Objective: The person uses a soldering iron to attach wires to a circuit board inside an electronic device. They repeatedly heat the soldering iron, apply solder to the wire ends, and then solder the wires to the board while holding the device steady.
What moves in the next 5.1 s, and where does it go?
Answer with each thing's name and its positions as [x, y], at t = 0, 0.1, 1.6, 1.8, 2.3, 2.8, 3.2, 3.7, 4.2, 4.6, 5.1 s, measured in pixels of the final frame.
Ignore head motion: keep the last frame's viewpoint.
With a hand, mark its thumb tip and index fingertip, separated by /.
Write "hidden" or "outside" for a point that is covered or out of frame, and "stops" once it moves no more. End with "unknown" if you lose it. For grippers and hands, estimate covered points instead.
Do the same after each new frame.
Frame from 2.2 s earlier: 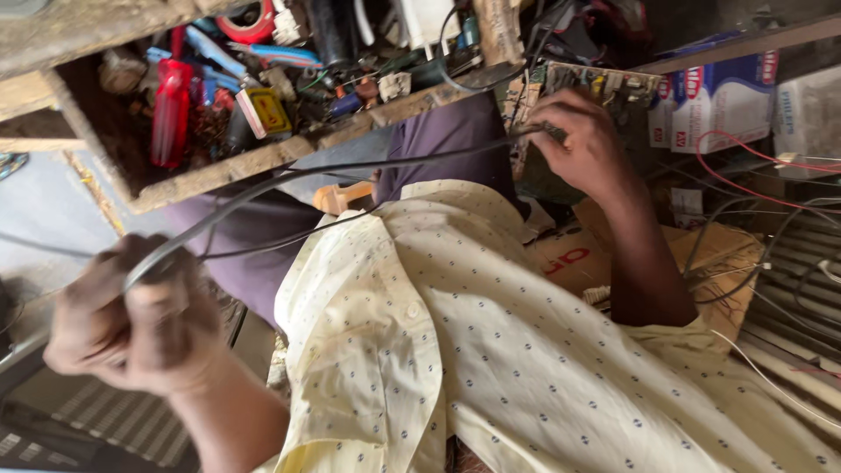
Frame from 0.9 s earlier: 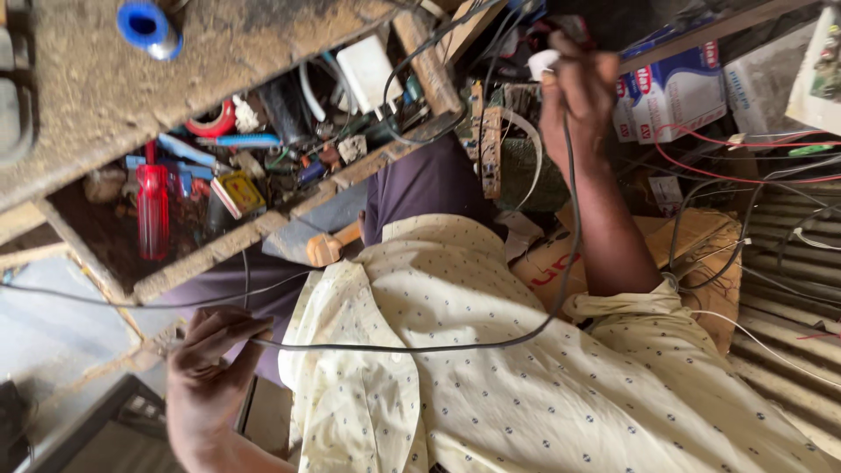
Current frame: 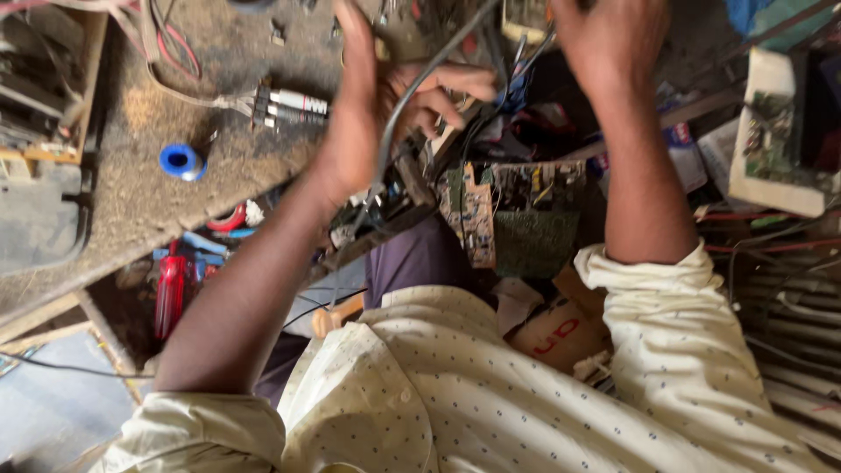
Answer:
black power cord with white plug: [407, 96] [404, 116] [469, 128] [468, 129] [488, 210] [512, 215] [521, 164] [502, 148] [483, 143] [451, 186] [448, 189]
orange plug with cord: hidden [551, 6] hidden hidden [558, 91] hidden hidden hidden hidden hidden hidden
left hand: [341, 42]/[474, 85] [430, 21]/[496, 67] [527, 6]/outside [523, 2]/outside [497, 15]/outside [516, 45]/outside [499, 18]/outside [500, 16]/outside [507, 13]/outside [516, 13]/outside [512, 17]/outside

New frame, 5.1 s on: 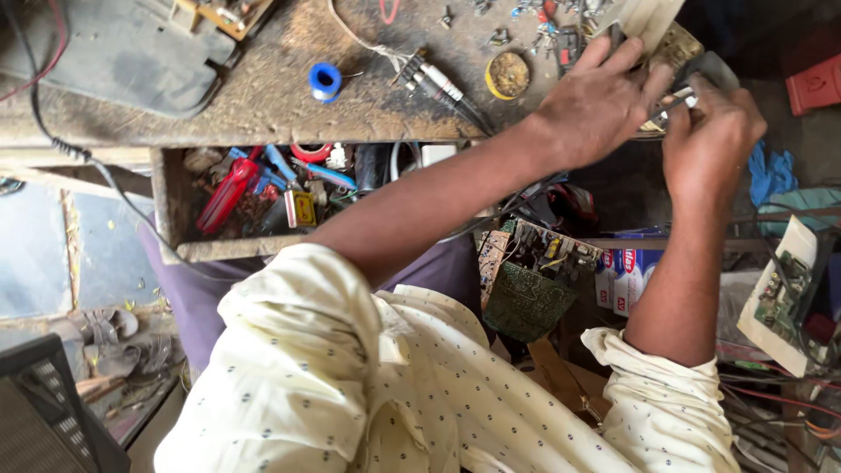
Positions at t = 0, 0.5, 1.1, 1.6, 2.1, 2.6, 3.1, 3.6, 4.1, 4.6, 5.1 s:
black power cord with white plug: [480, 223] [488, 221] [381, 250] stops
left hand: [629, 107]/[659, 57] [460, 241]/[468, 195] [165, 297]/[145, 287] [205, 271]/[191, 266] [206, 270]/[190, 266] [208, 274]/[193, 269] stops
right hand: [680, 110]/[697, 80] [631, 23]/outside outside outside outside outside outside outside outside outside outside

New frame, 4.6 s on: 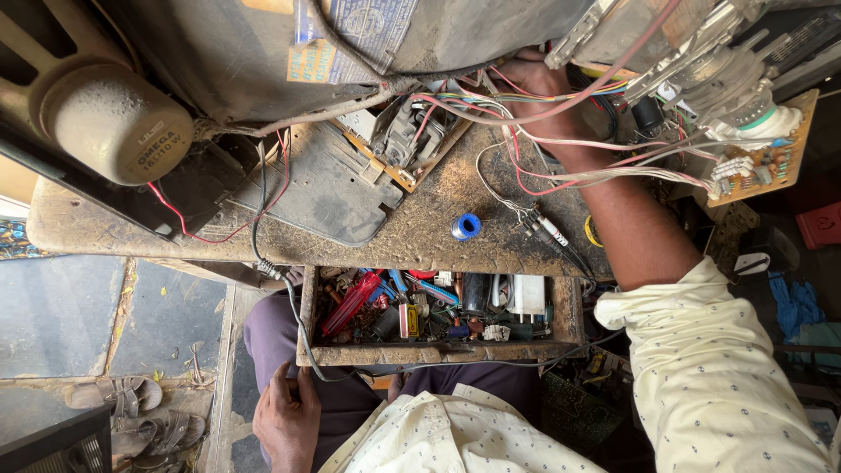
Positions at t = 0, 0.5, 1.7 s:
left hand: [302, 372]/[288, 366] [302, 372]/[288, 366] [281, 375]/[275, 364]
right hand: [485, 92]/[482, 73] [491, 100]/[480, 74] [615, 160]/[626, 157]

